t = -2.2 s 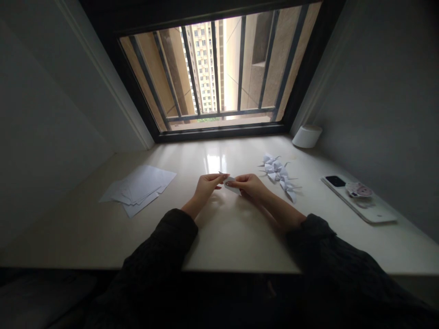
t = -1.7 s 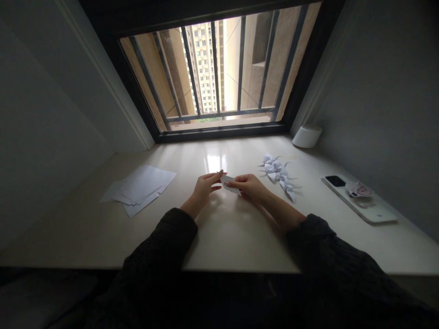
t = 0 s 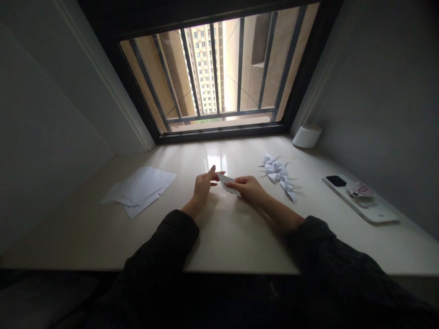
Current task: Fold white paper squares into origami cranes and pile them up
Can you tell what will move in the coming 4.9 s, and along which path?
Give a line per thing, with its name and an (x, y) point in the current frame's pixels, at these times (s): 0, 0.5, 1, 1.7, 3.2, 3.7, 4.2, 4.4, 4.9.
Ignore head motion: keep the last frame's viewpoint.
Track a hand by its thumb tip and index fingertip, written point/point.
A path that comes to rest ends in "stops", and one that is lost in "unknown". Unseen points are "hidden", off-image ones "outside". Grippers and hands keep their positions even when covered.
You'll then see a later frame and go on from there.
partly folded white paper crane: (228, 183) (229, 181) (228, 181) (225, 178) (223, 177) (221, 174) stops
left hand: (216, 168)/(224, 174) (224, 172)/(225, 179) (218, 170)/(221, 170) (224, 172)/(228, 173) (222, 170)/(224, 169) (218, 169)/(220, 168) (226, 175)/(221, 162) (227, 178)/(223, 163) (227, 177)/(224, 165)
right hand: (227, 184)/(230, 189) (227, 183)/(231, 188) (227, 182)/(231, 188) (227, 184)/(226, 176) (228, 184)/(227, 176) (231, 182)/(227, 182) (230, 179)/(230, 178) (229, 181)/(231, 181) (228, 182)/(231, 182)

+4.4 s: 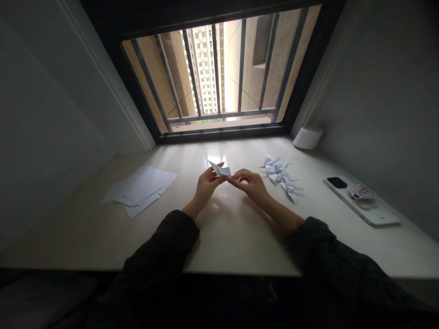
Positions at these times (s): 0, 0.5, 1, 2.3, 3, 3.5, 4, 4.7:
left hand: (227, 178)/(223, 164) (227, 177)/(224, 166) (226, 178)/(224, 167) (228, 184)/(229, 175) (228, 179)/(226, 166) (230, 181)/(229, 174) stops
right hand: (230, 181)/(231, 181) (229, 182)/(232, 183) (233, 177)/(234, 178) (237, 177)/(232, 174) (237, 176)/(240, 177) (239, 175)/(239, 174) (231, 183)/(230, 172) (235, 179)/(230, 176)

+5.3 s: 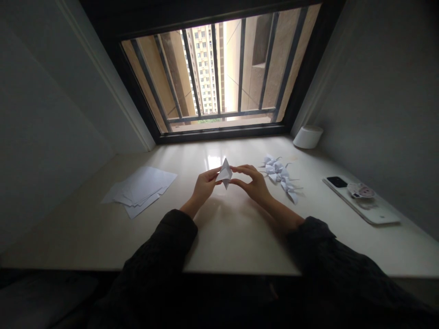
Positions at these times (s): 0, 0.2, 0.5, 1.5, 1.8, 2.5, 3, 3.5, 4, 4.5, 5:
left hand: (224, 179)/(225, 167) (225, 180)/(226, 169) (226, 181)/(228, 170) (230, 184)/(233, 180) (230, 184)/(234, 182) (229, 177)/(230, 174) (229, 177)/(230, 174) stops
right hand: (230, 182)/(231, 167) (230, 182)/(231, 168) (232, 180)/(231, 170) (233, 179)/(231, 172) (233, 178)/(231, 171) (233, 177)/(233, 170) (233, 177)/(229, 172) (231, 180)/(225, 174) (233, 180)/(232, 174) stops

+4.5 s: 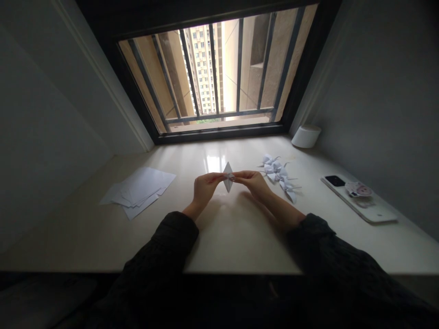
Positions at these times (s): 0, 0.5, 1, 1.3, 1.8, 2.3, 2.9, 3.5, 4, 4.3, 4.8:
left hand: (226, 178)/(226, 174) (227, 178)/(226, 175) (229, 178)/(223, 172) (230, 179)/(228, 174) (229, 178)/(230, 180) (226, 176)/(227, 179) (226, 175)/(228, 177) (223, 172)/(224, 175) (218, 171)/(221, 172) (215, 168)/(220, 170) (224, 173)/(227, 177)
right hand: (232, 180)/(231, 174) (233, 179)/(233, 175) (234, 175)/(234, 170) (233, 177)/(234, 172) (230, 179)/(229, 176) (229, 180)/(229, 182) (227, 182)/(229, 190) (225, 184)/(226, 190) (223, 185)/(227, 193) (225, 183)/(227, 190) (226, 180)/(225, 184)

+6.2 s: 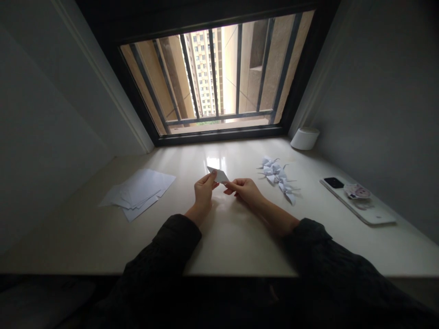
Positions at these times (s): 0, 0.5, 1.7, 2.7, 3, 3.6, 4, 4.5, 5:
partly folded white paper crane: (219, 176) (218, 177) (229, 174) (230, 175) (229, 174) (237, 169) (231, 172) stops
left hand: (217, 171)/(218, 173) (215, 171)/(217, 173) (224, 177)/(224, 173) (228, 181)/(227, 176) (227, 180)/(226, 176) (220, 176)/(218, 174) (225, 179)/(223, 169) (225, 179)/(224, 175) (225, 178)/(223, 174)
right hand: (225, 183)/(228, 190) (223, 189)/(227, 193) (230, 181)/(229, 174) (232, 178)/(231, 175) (232, 178)/(231, 177) (240, 170)/(240, 169) (235, 174)/(235, 172) stops

